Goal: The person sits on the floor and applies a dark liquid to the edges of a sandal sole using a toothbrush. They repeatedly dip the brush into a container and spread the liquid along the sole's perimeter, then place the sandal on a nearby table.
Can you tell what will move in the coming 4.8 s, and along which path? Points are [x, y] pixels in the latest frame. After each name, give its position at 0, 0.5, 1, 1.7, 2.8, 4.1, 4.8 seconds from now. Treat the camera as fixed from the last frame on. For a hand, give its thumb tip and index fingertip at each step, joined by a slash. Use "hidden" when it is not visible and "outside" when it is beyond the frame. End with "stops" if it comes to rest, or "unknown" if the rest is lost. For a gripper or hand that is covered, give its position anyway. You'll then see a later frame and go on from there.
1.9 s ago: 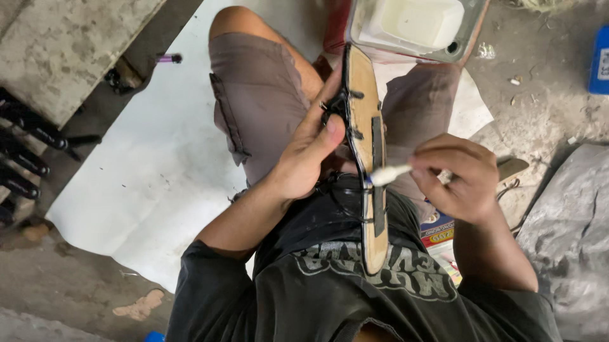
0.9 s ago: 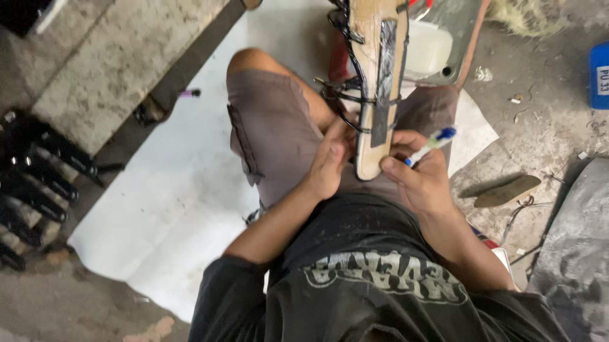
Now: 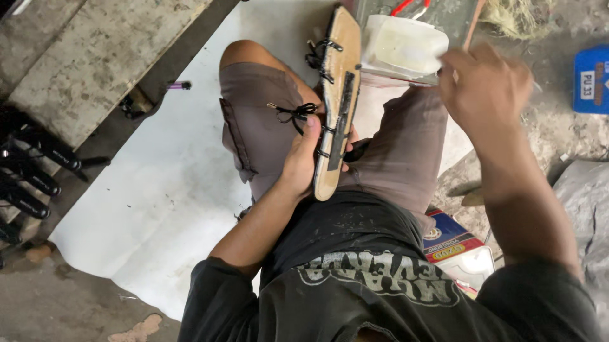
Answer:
black strappy sandal with tan sole: [338, 100] [376, 118] [371, 114] [363, 109] [358, 108] [350, 107] [375, 96]
white and blue toothbrush: [455, 76] [420, 121] [416, 142] [406, 162] [405, 165] [400, 183] [435, 165]
left hand: [311, 118]/[349, 125] [349, 142]/[372, 132] [346, 141]/[366, 111] [344, 134]/[358, 101] [337, 141]/[353, 98] [327, 128]/[340, 90] [370, 143]/[379, 124]
right hand: [451, 70]/[445, 68] [418, 124]/[421, 116] [409, 141]/[412, 136] [401, 158]/[404, 154] [399, 165]/[402, 160] [393, 179]/[397, 176] [408, 135]/[434, 133]

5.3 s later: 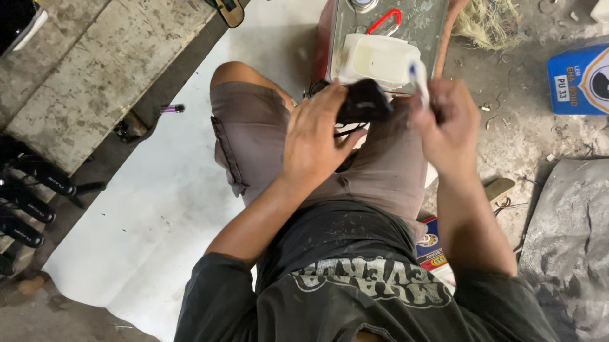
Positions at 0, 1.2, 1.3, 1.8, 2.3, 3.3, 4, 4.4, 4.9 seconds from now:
black strappy sandal with tan sole: [357, 103] [333, 116] [331, 115] [332, 120] [350, 142] [348, 152] [346, 153] [343, 147] [332, 159]
white and blue toothbrush: [424, 95] [384, 162] [384, 168] [387, 175] [394, 145] [400, 137] [402, 141] [395, 153] [421, 85]
left hand: [361, 132]/[339, 90] [340, 163]/[336, 165] [340, 160]/[336, 160] [338, 153]/[330, 141] [352, 173]/[340, 126] [334, 153]/[342, 103] [334, 153]/[343, 105] [331, 149]/[336, 102] [301, 125]/[334, 118]
right hand: [408, 109]/[421, 93] [380, 165]/[375, 155] [380, 168]/[377, 159] [383, 177]/[383, 170] [393, 146]/[394, 138] [394, 137]/[398, 132] [400, 140]/[403, 136] [392, 151]/[396, 146] [422, 102]/[419, 90]

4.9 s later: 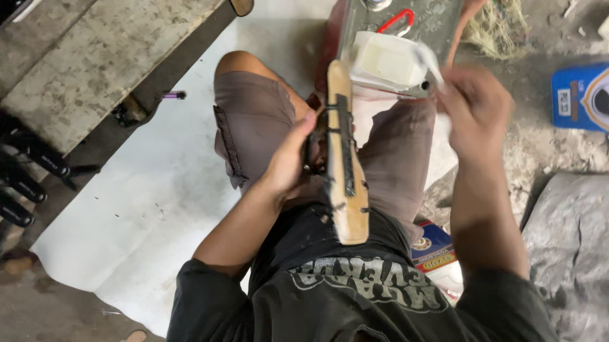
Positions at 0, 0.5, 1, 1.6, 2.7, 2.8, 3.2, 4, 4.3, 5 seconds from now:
black strappy sandal with tan sole: [344, 152] [343, 150] [360, 152] [357, 147] [350, 132] [349, 132] [344, 128] [343, 131] [343, 130] [338, 129]
white and blue toothbrush: [440, 81] [453, 85] [400, 148] [403, 155] [406, 177] [405, 177] [405, 181] [405, 188] [409, 185] [404, 188]
left hand: [315, 115]/[348, 110] [320, 131]/[326, 101] [345, 152]/[339, 101] [346, 150]/[335, 97] [335, 138]/[319, 92] [334, 138]/[319, 93] [328, 130]/[314, 87] [326, 128]/[317, 90] [325, 129]/[315, 90] [325, 131]/[311, 92]
right hand: [439, 99]/[437, 86] [444, 81]/[440, 76] [399, 151]/[399, 143] [406, 156]/[405, 149] [400, 176]/[401, 171] [399, 176]/[401, 170] [402, 180]/[404, 177] [401, 188]/[404, 187] [407, 180]/[409, 176] [403, 184]/[402, 182]

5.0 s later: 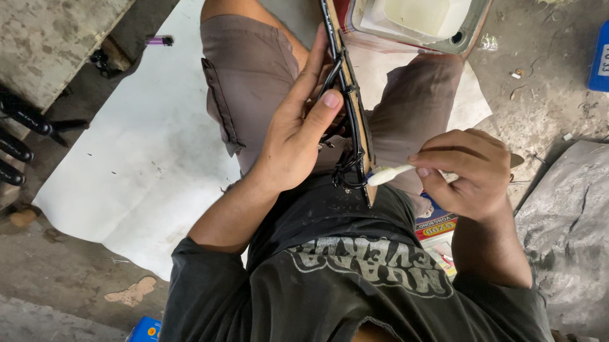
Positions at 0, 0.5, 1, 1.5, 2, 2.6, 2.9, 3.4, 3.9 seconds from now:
black strappy sandal with tan sole: [349, 90] [347, 90] [347, 86] [367, 118] [404, 89] outside outside outside outside
white and blue toothbrush: [421, 164] [419, 166] [426, 146] [444, 95] [513, 31] [559, 70] [531, 117] [493, 124] [496, 104]
left hand: [335, 96]/[320, 42] [331, 89]/[321, 40] [330, 90]/[316, 37] [379, 163]/[368, 97] [366, 71]/[384, 13] outside outside outside outside
right hand: [420, 160]/[420, 158] [419, 163]/[418, 163] [427, 144]/[428, 139] [457, 88]/[435, 68] [478, 63]/[492, 52] [520, 81]/[509, 83] [499, 128]/[494, 128] [468, 130]/[466, 130] [484, 114]/[495, 106]

